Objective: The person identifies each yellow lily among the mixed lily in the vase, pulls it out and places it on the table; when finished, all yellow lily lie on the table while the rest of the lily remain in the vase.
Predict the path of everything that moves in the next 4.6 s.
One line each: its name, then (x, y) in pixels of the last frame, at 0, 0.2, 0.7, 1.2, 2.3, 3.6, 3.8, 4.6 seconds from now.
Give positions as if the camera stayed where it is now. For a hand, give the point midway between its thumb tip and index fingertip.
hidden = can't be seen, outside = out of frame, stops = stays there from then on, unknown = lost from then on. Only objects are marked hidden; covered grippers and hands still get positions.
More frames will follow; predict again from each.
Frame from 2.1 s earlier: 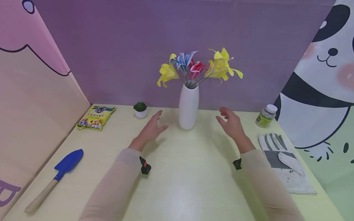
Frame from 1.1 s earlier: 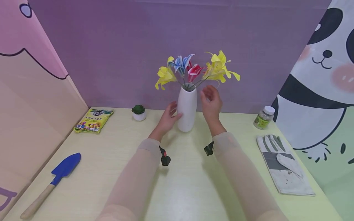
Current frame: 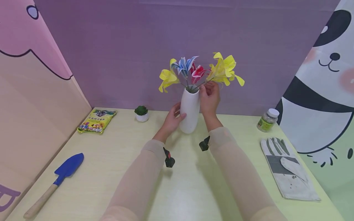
yellow lily: (225, 68) (227, 66) (233, 63) (239, 58) (269, 55) (241, 115) (239, 116) (242, 118)
right hand: (199, 84) (200, 83) (204, 79) (208, 76) (238, 81) (236, 131) (234, 132) (238, 133)

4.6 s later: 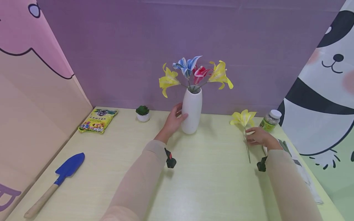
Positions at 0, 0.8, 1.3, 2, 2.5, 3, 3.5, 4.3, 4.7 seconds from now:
yellow lily: (219, 74) (219, 74) (219, 74) (219, 74) (219, 74) (221, 72) (221, 71) (226, 69) (233, 69)
right hand: (239, 134) (220, 115) (204, 98) (199, 87) (198, 85) (199, 83) (199, 82) (203, 79) (208, 78)

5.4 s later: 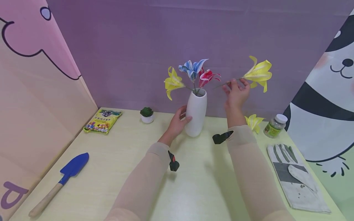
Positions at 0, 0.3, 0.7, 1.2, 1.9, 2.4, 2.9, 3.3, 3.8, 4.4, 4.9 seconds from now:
yellow lily: (258, 74) (256, 77) (237, 103) (231, 127) (232, 129) (235, 129) stops
right hand: (229, 80) (232, 90) (227, 119) (227, 141) (228, 142) (224, 130) (211, 113) (205, 112) (199, 113) stops

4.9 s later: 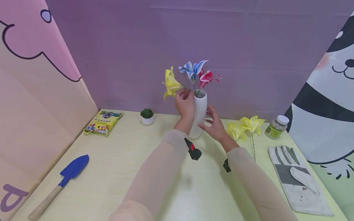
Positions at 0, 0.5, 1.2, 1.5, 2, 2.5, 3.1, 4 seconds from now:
yellow lily: (171, 84) (176, 94) (171, 93) (168, 92) (168, 92) (164, 90) (156, 83) (151, 103)
left hand: (183, 90) (183, 91) (183, 93) (180, 97) (180, 101) (176, 101) (166, 100) (152, 120)

